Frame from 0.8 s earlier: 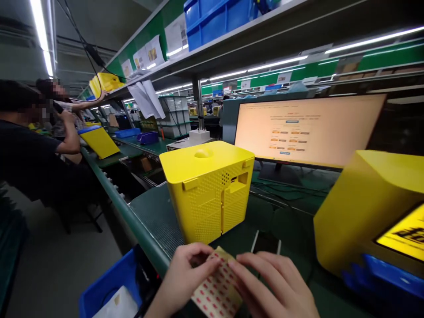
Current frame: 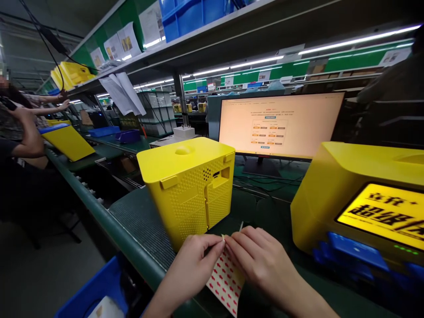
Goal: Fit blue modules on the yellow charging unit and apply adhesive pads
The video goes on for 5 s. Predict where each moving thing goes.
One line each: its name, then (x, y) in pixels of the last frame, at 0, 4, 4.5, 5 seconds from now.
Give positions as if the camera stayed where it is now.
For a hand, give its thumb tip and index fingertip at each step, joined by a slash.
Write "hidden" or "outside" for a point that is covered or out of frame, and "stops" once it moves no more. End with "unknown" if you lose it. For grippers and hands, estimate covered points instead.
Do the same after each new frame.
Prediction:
sheet of red adhesive stickers: (227, 278) (267, 269) (223, 252) (230, 247)
left hand: (227, 238)/(225, 260) (278, 252)/(263, 258) (227, 226)/(223, 235) (233, 239)/(228, 247)

